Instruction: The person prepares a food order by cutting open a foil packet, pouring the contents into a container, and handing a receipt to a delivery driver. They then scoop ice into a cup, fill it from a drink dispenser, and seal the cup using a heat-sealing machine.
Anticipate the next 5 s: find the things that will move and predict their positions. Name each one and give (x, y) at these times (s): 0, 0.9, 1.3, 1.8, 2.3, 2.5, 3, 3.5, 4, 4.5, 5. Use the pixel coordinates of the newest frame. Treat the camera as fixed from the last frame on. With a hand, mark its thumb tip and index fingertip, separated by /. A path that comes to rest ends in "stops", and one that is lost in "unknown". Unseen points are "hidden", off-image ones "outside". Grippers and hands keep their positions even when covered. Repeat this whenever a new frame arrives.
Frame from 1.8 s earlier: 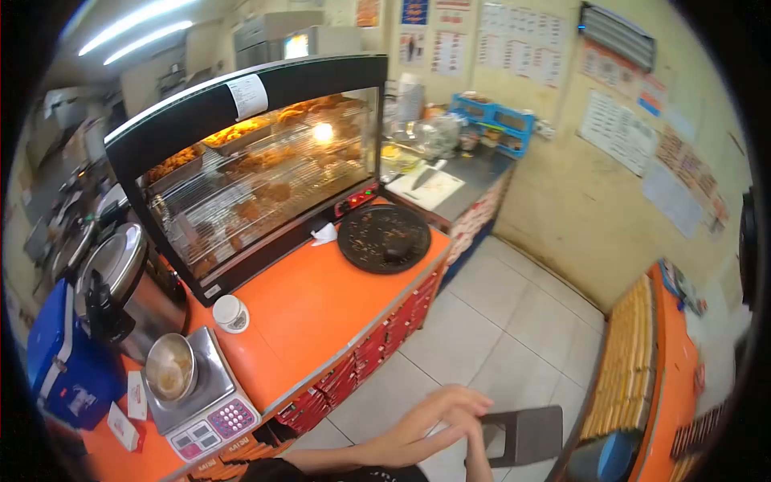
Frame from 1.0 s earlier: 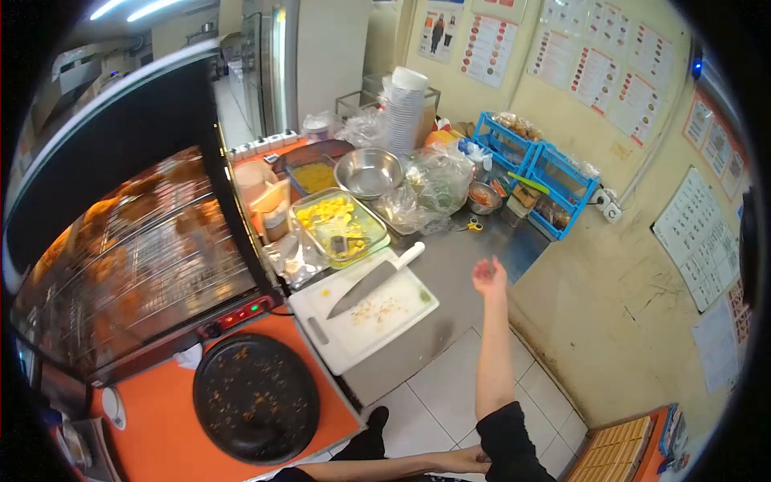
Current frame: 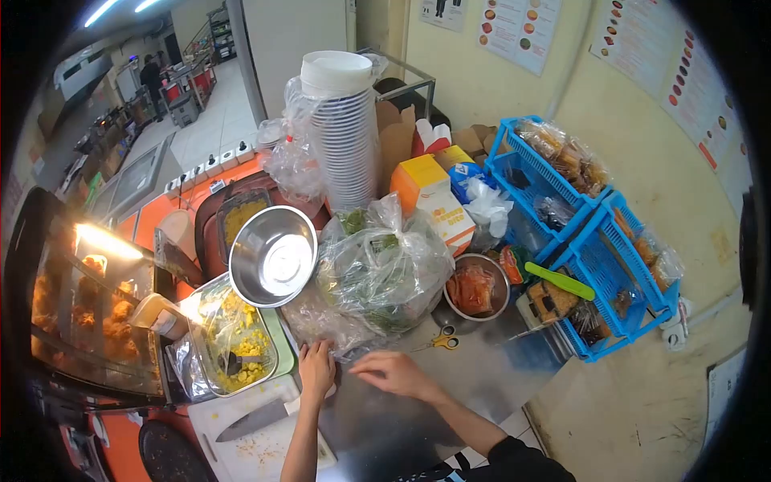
lime green bag clip: (560, 281) (570, 276) (584, 298) (573, 305) (575, 295) (541, 354) (437, 381) (378, 383) (383, 385) (388, 387) (394, 389)
square container of brown powder: (551, 300) (551, 300) (555, 292) (489, 374) stops
square container of green powder: hidden hidden hidden (547, 300) (539, 304) (500, 380) (409, 424) stops
clear lid with black rim and clasps: hidden hidden hidden (548, 297) (543, 300) (505, 372) (408, 408) (372, 380) stops
silver foil packet: (189, 369) (189, 369) (189, 369) (189, 369) (189, 369) (189, 369) (189, 369) (190, 365) (201, 362) (182, 382) (240, 454)
left hand: (331, 356)/(330, 343) (527, 363)/(520, 325) (556, 320)/(548, 286) (497, 395)/(480, 373) (528, 303)/(518, 291) (491, 383)/(475, 365) (378, 437)/(357, 425) (187, 390)/(177, 385) (184, 382)/(182, 379) (173, 397)/(170, 392) (222, 466)/(217, 460)
right hand: (363, 374)/(355, 365) (569, 288)/(575, 269) (579, 299)/(581, 293) (566, 305)/(570, 298) (565, 299)/(564, 302) (538, 363)/(540, 360) (432, 400)/(439, 394) (387, 371)/(384, 350) (195, 325)/(193, 318) (165, 368)/(165, 366) (244, 444)/(239, 436)

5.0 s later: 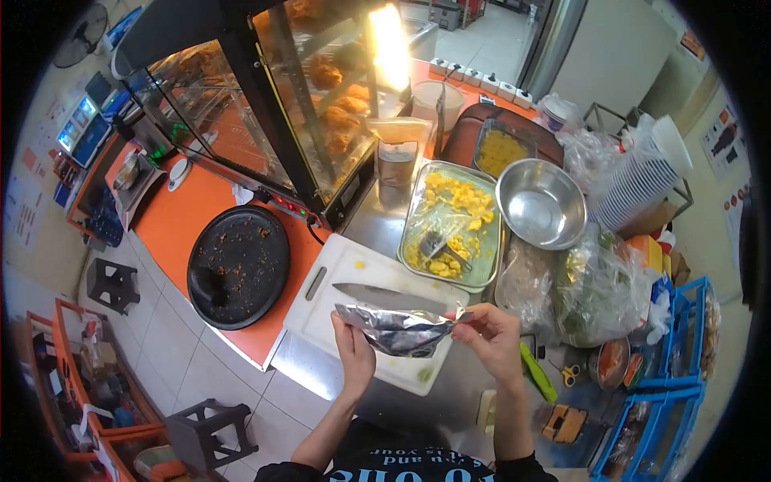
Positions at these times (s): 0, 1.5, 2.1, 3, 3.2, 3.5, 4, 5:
silver foil packet: (398, 329) (501, 446) (497, 435) (463, 434) (459, 430) (454, 434) (462, 438) (461, 447)
yellow-handled scissors: (567, 372) (507, 408) (489, 402) (468, 418) (463, 419) (464, 432) (458, 444) (468, 361)
left hand: (355, 322)/(359, 314) (458, 431)/(458, 424) (459, 428)/(457, 421) (412, 431)/(414, 425) (409, 430)/(412, 425) (406, 431)/(412, 426) (413, 426)/(419, 422) (425, 438)/(415, 438)
right hand: (454, 331)/(456, 321) (521, 421)/(529, 394) (517, 414)/(521, 384) (493, 426)/(499, 411) (488, 429)/(493, 414) (486, 439)/(497, 426) (466, 465)/(485, 451) (478, 382)/(480, 385)

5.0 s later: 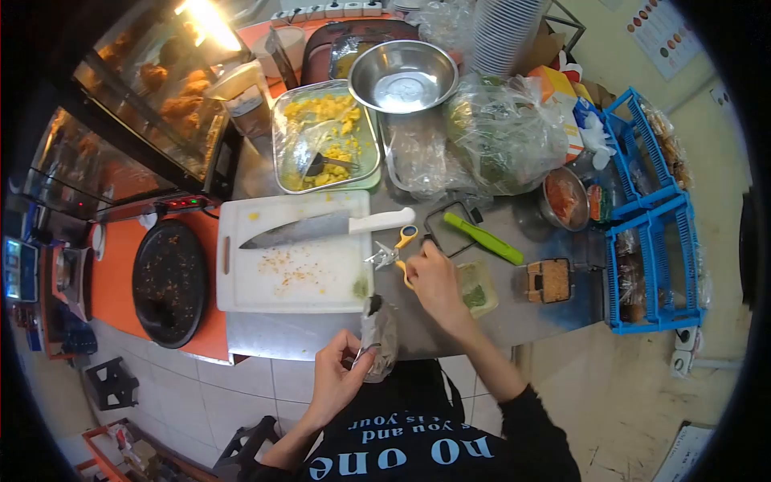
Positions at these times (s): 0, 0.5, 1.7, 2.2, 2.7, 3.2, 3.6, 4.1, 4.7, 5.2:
silver foil packet: (378, 339) (403, 334) (503, 325) (501, 317) (503, 315) (503, 316) (508, 325) (508, 325) (511, 326) (507, 319)
left hand: (373, 350)/(361, 355) (422, 356)/(410, 354) (473, 346)/(490, 359) (478, 343)/(493, 359) (480, 346)/(495, 360) (481, 347)/(497, 360) (478, 347)/(489, 358) (464, 316)/(454, 263) (457, 331)/(430, 280) (476, 343)/(489, 347)
right hand: (410, 269)/(414, 271) (443, 368)/(445, 333) (523, 299)/(531, 328) (523, 280)/(540, 308) (520, 272)/(538, 304) (522, 276)/(540, 305) (539, 298)/(538, 325) (543, 306)/(538, 329) (545, 303)/(548, 328) (532, 283)/(533, 310)

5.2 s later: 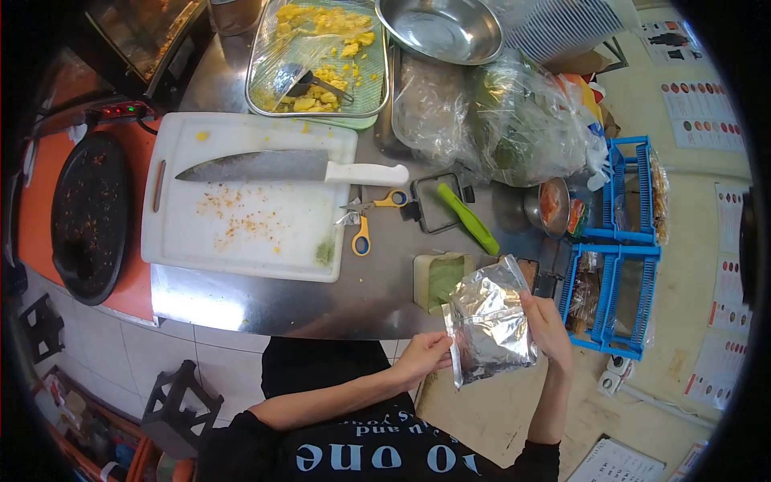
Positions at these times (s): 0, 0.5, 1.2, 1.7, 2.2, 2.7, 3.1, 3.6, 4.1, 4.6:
left hand: (451, 337)/(461, 343) (455, 338)/(466, 344) (459, 338)/(464, 345) (434, 343)/(427, 301) (438, 314)/(452, 253) (442, 352)/(425, 302) (463, 343)/(473, 348) (470, 346)/(477, 355) (468, 348)/(475, 358) (461, 346)/(466, 358)
right hand: (527, 293)/(517, 317) (533, 295)/(525, 319) (536, 305)/(526, 330) (533, 316)/(522, 339) (539, 318)/(532, 343) (539, 308)/(531, 332) (533, 286)/(525, 310) (532, 283)/(533, 308) (530, 285)/(532, 310) (528, 292)/(526, 316)

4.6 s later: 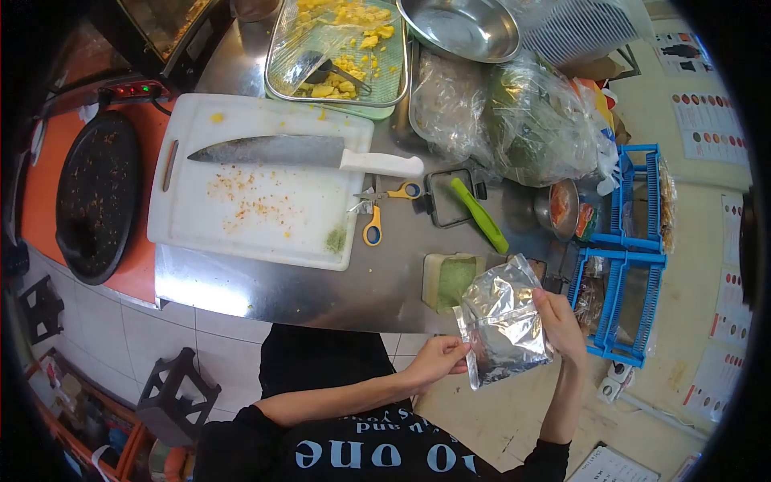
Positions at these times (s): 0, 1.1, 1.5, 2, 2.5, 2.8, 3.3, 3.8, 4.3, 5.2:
silver foil packet: (502, 322) (502, 340) (499, 328) (508, 320) (504, 317) (505, 304) (488, 284) (481, 283) (468, 290) (456, 353)
left hand: (468, 342)/(472, 355) (455, 321)/(462, 272) (459, 339)/(469, 340) (472, 339)/(483, 352) (472, 335)/(479, 344) (443, 330)/(437, 310) (474, 315)/(470, 309) (483, 319)/(485, 299) (471, 313)/(476, 302) (451, 364)/(445, 338)
right hand: (538, 289)/(535, 314) (548, 323)/(536, 344) (536, 293)/(525, 317) (538, 283)/(522, 276) (535, 329)/(530, 318) (543, 327)/(545, 312) (534, 332)/(547, 306) (531, 335)/(544, 310) (513, 328)/(522, 312) (486, 389)/(486, 391)

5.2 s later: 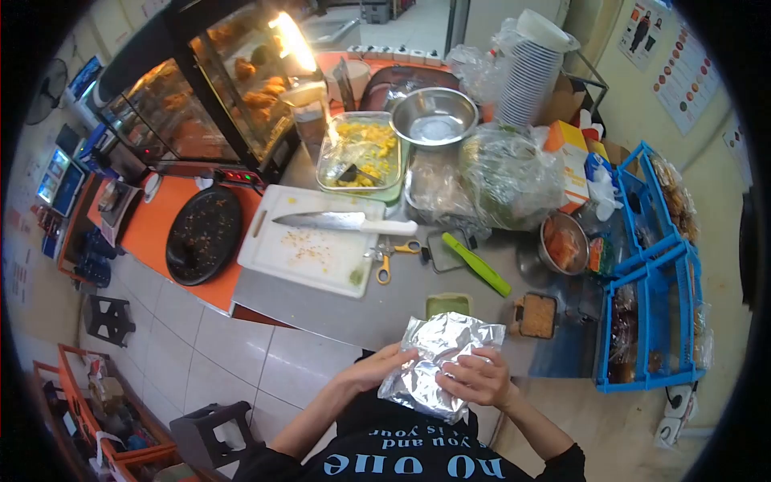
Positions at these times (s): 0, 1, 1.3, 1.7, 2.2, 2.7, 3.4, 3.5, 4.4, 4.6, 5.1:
lime green bag clip: (476, 264) (476, 264) (476, 264) (476, 264) (477, 263) (476, 254) (544, 314) (521, 294) (474, 300) (484, 300) (495, 335)
square container of green powder: (448, 310) (448, 310) (448, 310) (448, 310) (448, 310) (448, 310) (448, 310) (448, 310) (449, 317) (448, 317) (471, 322)
clear lid with black rim and clasps: (448, 251) (448, 251) (448, 251) (448, 251) (448, 251) (448, 250) (489, 335) (475, 329) (448, 316) (447, 316) (467, 321)
silver foil packet: (441, 365) (388, 263) stops
clear pouch of brown powder: (308, 114) (295, 109) (318, 162) (392, 317) (383, 329) (384, 321) (377, 323) stops
left hand: (416, 351)/(421, 340) (276, 199)/(273, 182) (286, 184)/(291, 186) (384, 319)/(379, 318) (372, 322)/(369, 316) (386, 304)/(383, 278) (469, 352)/(458, 348) (460, 358)/(454, 360) (438, 337)/(418, 312) (435, 331)/(411, 308) (466, 327)/(451, 299)
right hand: (450, 381)/(444, 377) (303, 95)/(305, 96) (325, 143)/(329, 148) (386, 326)/(391, 329) (477, 263)/(483, 250) (472, 244)/(481, 246) (515, 320)/(523, 319) (497, 313)/(504, 307) (469, 307)/(470, 293) (469, 304)/(468, 293) (496, 316)/(493, 325)

